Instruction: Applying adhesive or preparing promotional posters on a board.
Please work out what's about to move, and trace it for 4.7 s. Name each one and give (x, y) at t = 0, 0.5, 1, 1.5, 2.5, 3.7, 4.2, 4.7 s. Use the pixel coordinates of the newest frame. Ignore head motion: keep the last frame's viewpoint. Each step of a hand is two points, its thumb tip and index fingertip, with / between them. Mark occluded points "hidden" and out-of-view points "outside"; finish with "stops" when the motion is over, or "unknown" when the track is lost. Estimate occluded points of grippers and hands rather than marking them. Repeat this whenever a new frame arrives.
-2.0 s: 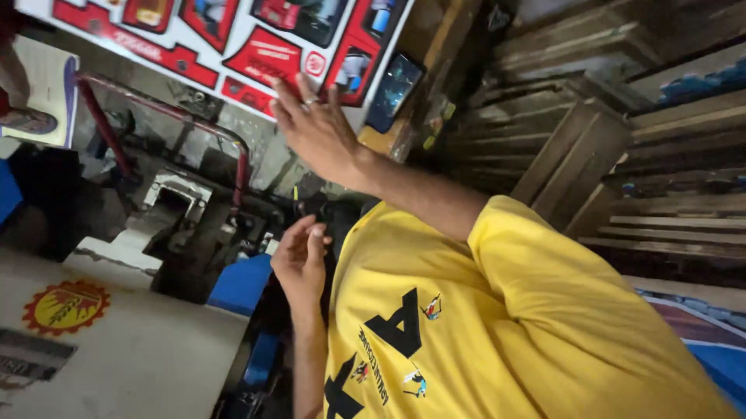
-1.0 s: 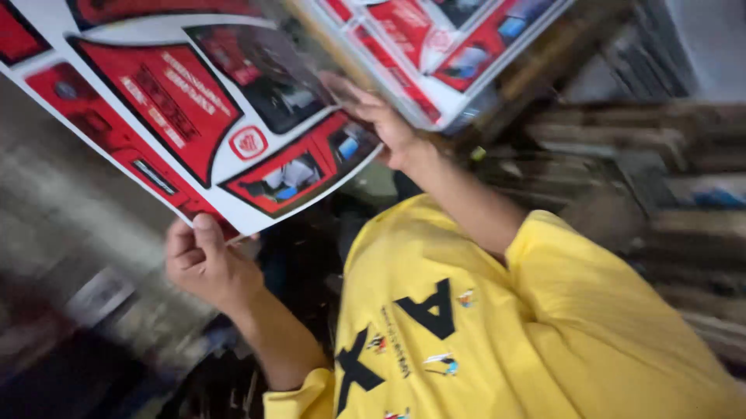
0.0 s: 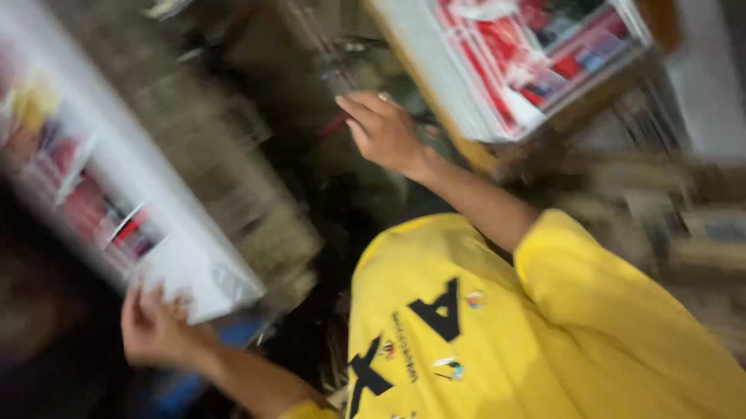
red and white printed car poster sheet: (536, 47) (361, 67) (328, 69) (278, 97) (74, 197) hidden hidden hidden
red and white printed car poster sheet: hidden hidden hidden (493, 5) (493, 5) (340, 44) (389, 82) (399, 73)
left hand: (146, 290)/(141, 282) (376, 223)/(372, 214) (349, 159)/(347, 149) (274, 186)/(277, 177) (152, 296)/(119, 296) (339, 183)/(333, 170) (389, 166)/(377, 155) (385, 168)/(376, 156)
right hand: (350, 124)/(339, 100) (375, 162)/(361, 130) (383, 103)/(385, 68) (401, 97)/(376, 78) (350, 94)/(338, 70) (325, 157)/(316, 127) (397, 119)/(395, 112) (401, 128)/(414, 110)

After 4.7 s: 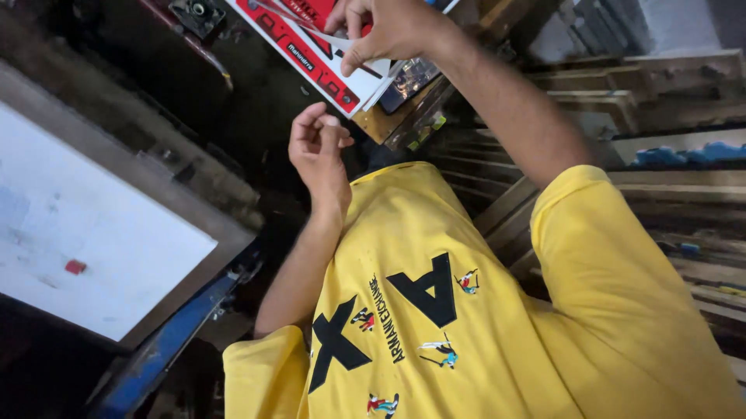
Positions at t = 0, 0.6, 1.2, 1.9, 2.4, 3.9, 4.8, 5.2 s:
red and white printed car poster sheet: (317, 16) (163, 43) (195, 10) outside outside hidden hidden hidden
left hand: (332, 123)/(320, 106) (187, 81)/(168, 64) (205, 137)/(207, 120) (125, 136)/(157, 148) (108, 115)/(123, 130) (169, 63)/(132, 32) (94, 80)/(110, 96) (52, 242)/(54, 230)
right hand: (349, 71)/(365, 46) (319, 79)/(300, 65) (322, 20)/outside (263, 11)/outside (198, 51)/(160, 13) unknown

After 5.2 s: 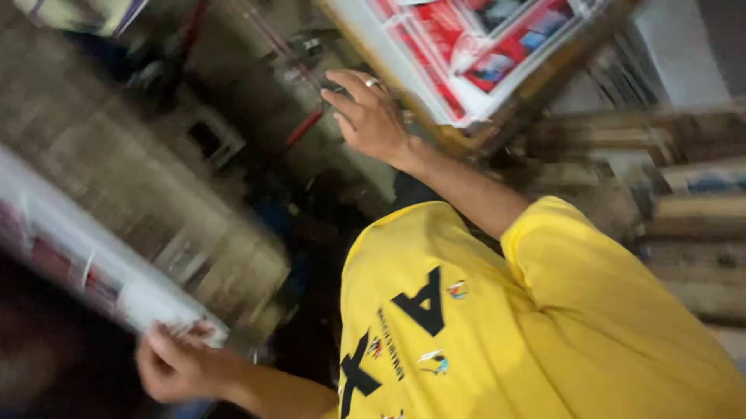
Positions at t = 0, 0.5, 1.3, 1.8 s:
red and white printed car poster sheet: (478, 41) (355, 27) (272, 82) (185, 111)
left hand: (159, 322)/(160, 312) (355, 224)/(351, 216) (255, 206)/(238, 185) (202, 181)/(209, 187)
right hand: (341, 117)/(327, 99) (343, 170)/(332, 143) (371, 111)/(359, 98) (281, 127)/(267, 93)

